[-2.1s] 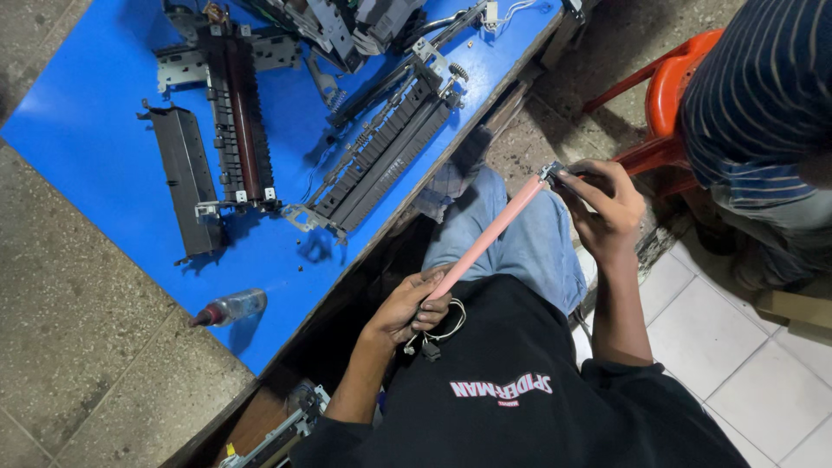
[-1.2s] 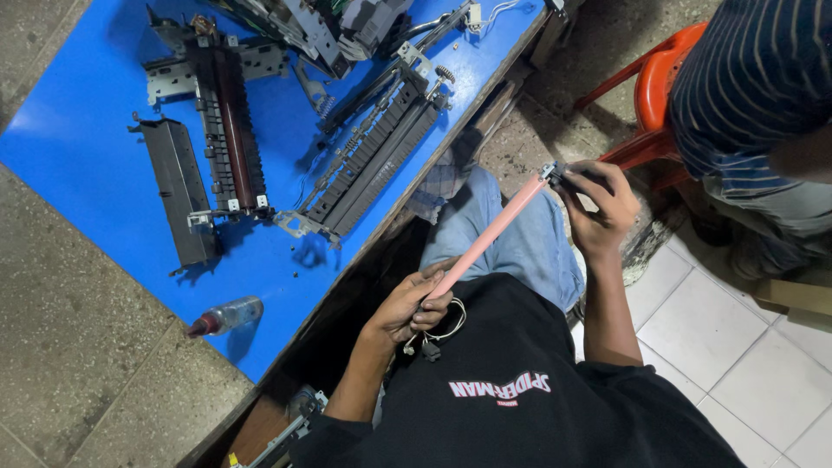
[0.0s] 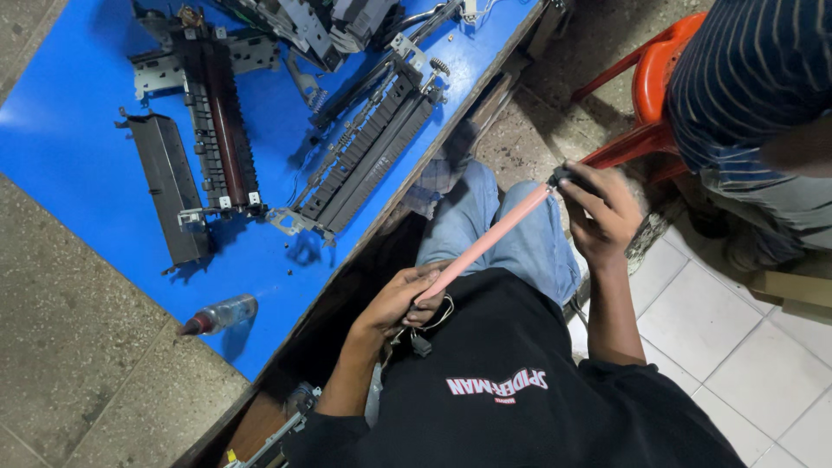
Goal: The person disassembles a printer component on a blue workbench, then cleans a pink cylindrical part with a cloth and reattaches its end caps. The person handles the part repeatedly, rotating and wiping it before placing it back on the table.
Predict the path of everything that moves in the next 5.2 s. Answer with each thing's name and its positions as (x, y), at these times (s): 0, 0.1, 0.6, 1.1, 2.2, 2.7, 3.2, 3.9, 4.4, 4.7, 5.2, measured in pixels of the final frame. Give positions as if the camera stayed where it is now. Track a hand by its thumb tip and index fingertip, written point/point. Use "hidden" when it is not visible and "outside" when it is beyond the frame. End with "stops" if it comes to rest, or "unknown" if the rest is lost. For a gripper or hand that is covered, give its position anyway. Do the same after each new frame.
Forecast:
pink fuser roller with end caps and wires: (484, 243) (484, 244) (485, 250) (477, 262) (479, 247) (479, 257) (481, 262) (487, 262) (484, 259) (481, 259) (476, 260)
left hand: (435, 275)/(458, 265) (438, 277)/(456, 273) (433, 277)/(440, 301) (427, 280)/(443, 306) (433, 280)/(448, 255) (427, 294)/(437, 263) (432, 285)/(440, 264) (435, 283)/(436, 265) (432, 277)/(429, 265) (431, 288)/(425, 270) (435, 291)/(415, 280)
right hand: (560, 185)/(569, 178) (555, 191)/(566, 178) (558, 203)/(572, 182) (562, 233)/(559, 212) (570, 230)/(567, 207) (572, 242)/(573, 214) (569, 244)/(571, 220) (578, 245)/(598, 182) (568, 234)/(581, 191) (569, 232)/(579, 203) (550, 236)/(550, 223)

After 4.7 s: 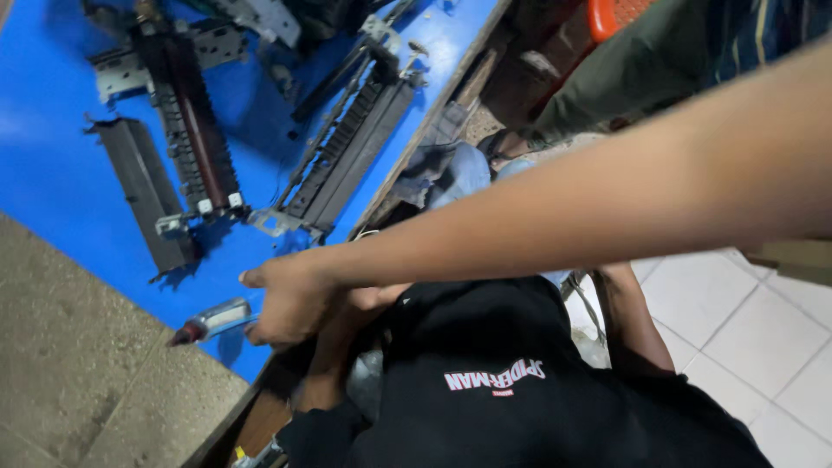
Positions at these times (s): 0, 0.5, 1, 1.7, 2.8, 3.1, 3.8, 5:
pink fuser roller with end caps and wires: (469, 248) (464, 248) (457, 250) (447, 271) (389, 227) (392, 205) (350, 142) (352, 156)
left hand: (417, 277)/(411, 259) (421, 280)/(401, 269) (397, 308)/(397, 280) (359, 357)/(339, 345) (303, 301)/(285, 275) (315, 289)/(305, 270) (293, 239)/(283, 230) (288, 249)/(279, 236)
right hand: (559, 222)/(571, 192) (539, 224)/(540, 211) (544, 199)/(542, 192) (552, 204)/(550, 187) (499, 177)/(503, 144) (496, 137)/(500, 111) (428, 50)/(427, 26) (434, 74)/(437, 51)

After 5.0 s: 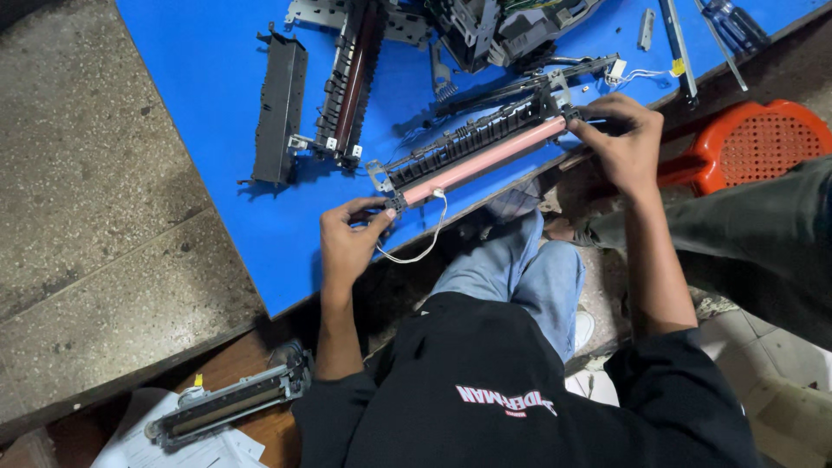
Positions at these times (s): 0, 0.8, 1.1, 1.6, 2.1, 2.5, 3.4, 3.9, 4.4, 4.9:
pink fuser roller with end caps and wires: (484, 160) (478, 159) (480, 159) (489, 158) (542, 186) (567, 271) (624, 300) (624, 284) (660, 277) (678, 282)
left hand: (391, 212)/(387, 200) (386, 210)/(380, 198) (389, 211)/(383, 199) (394, 211)/(390, 198) (433, 237)/(419, 215) (470, 263)/(478, 249) (545, 268)/(558, 229) (568, 223)/(567, 201) (591, 227)/(599, 195) (611, 226)/(617, 201)
right hand: (574, 128)/(583, 113) (569, 129)/(574, 117) (570, 130)/(575, 119) (583, 122)/(588, 110) (641, 169)/(661, 145) (618, 294)/(614, 268) (643, 338)/(652, 307) (639, 332)/(642, 301) (655, 315)/(665, 300) (681, 328)/(687, 314)

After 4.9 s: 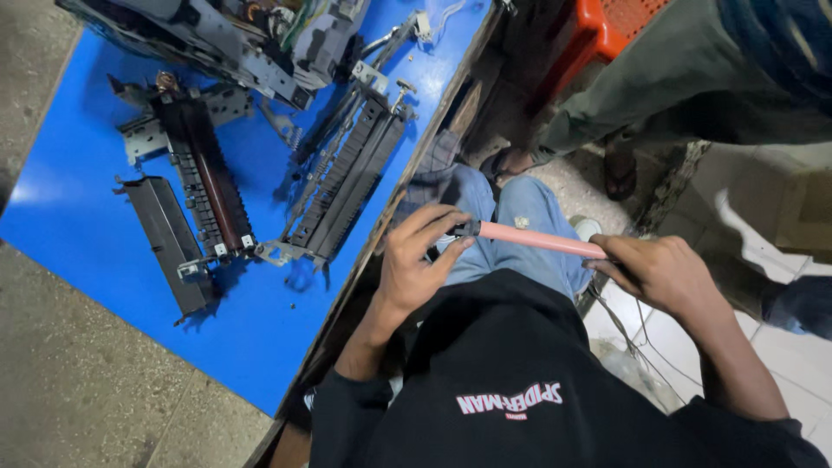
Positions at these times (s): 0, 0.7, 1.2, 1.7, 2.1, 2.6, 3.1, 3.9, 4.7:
pink fuser roller with end caps and wires: (567, 244) (583, 262) (589, 253) (592, 262) (588, 268) (601, 259) (595, 259) (598, 285) (603, 282)
left hand: (472, 241)/(465, 216) (484, 257)/(487, 237) (491, 257)/(485, 239) (491, 264)/(488, 248) (491, 271)/(485, 273) (497, 270)/(495, 257) (493, 258)/(488, 243) (517, 275)/(518, 254) (517, 281)/(512, 254)
right hand: (598, 266)/(601, 245) (603, 282)/(596, 269) (597, 265)/(605, 248) (599, 264)/(609, 256) (596, 269)/(602, 259) (605, 257)/(621, 254) (580, 271)/(602, 253) (569, 284)/(553, 286) (569, 284)/(560, 272)

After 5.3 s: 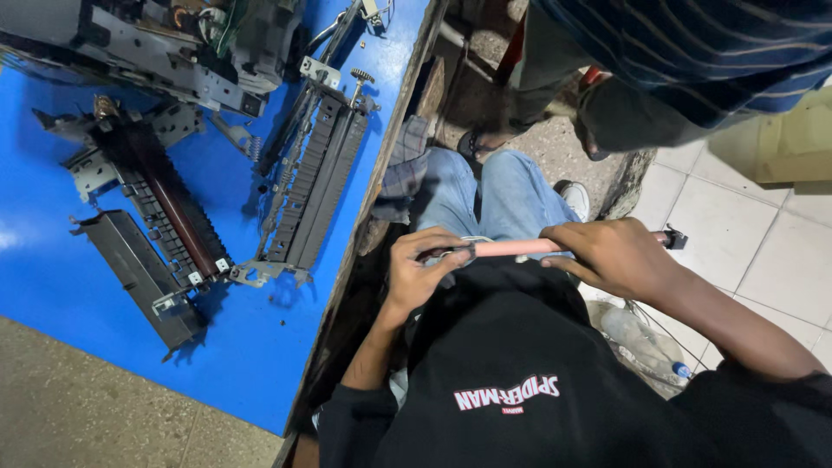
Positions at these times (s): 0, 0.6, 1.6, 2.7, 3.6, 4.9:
pink fuser roller with end caps and wires: (569, 244) (471, 242) (459, 245) (454, 246) (455, 249) (467, 260)
left hand: (465, 255)/(464, 242) (368, 281)/(365, 271) (358, 295)/(355, 284) (362, 261)/(366, 253) (370, 256)/(375, 252) (372, 284)/(383, 255)
right hand: (547, 266)/(544, 233) (592, 236)/(584, 201) (567, 213)/(565, 188) (557, 239)/(553, 221) (546, 237)/(541, 222) (567, 253)/(567, 227)

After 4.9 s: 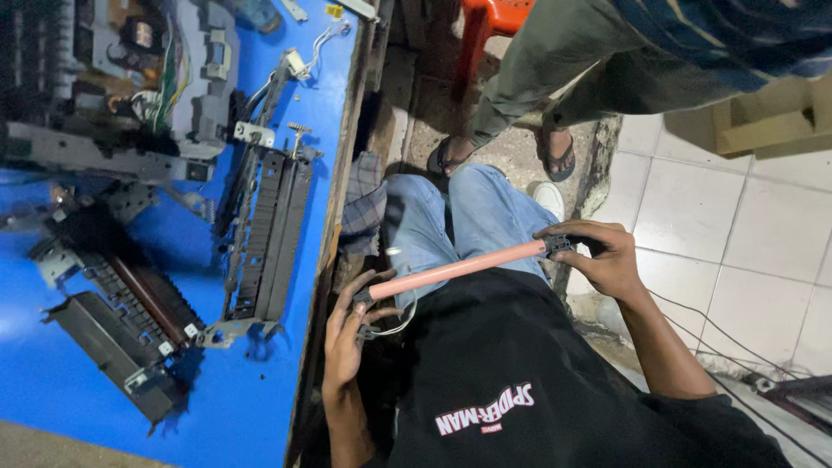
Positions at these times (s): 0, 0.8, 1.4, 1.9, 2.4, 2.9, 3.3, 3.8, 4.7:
pink fuser roller with end caps and wires: (455, 270) (459, 262) (486, 268) (485, 259) (489, 245) (454, 236) (451, 240) (444, 252) (414, 254)
left hand: (363, 301)/(372, 272) (339, 302)/(351, 249) (340, 300)/(382, 247) (393, 272)/(413, 214) (413, 248)/(415, 222) (359, 239)/(351, 221) (351, 249)/(338, 233) (343, 255)/(336, 236) (298, 232)/(319, 231)
right hand: (552, 257)/(549, 231) (564, 244)/(567, 221) (572, 244)/(561, 234) (556, 245)/(542, 241) (560, 243)/(545, 241) (543, 243)/(538, 217) (547, 240)/(549, 218) (528, 258)/(537, 244) (507, 292)/(520, 266)

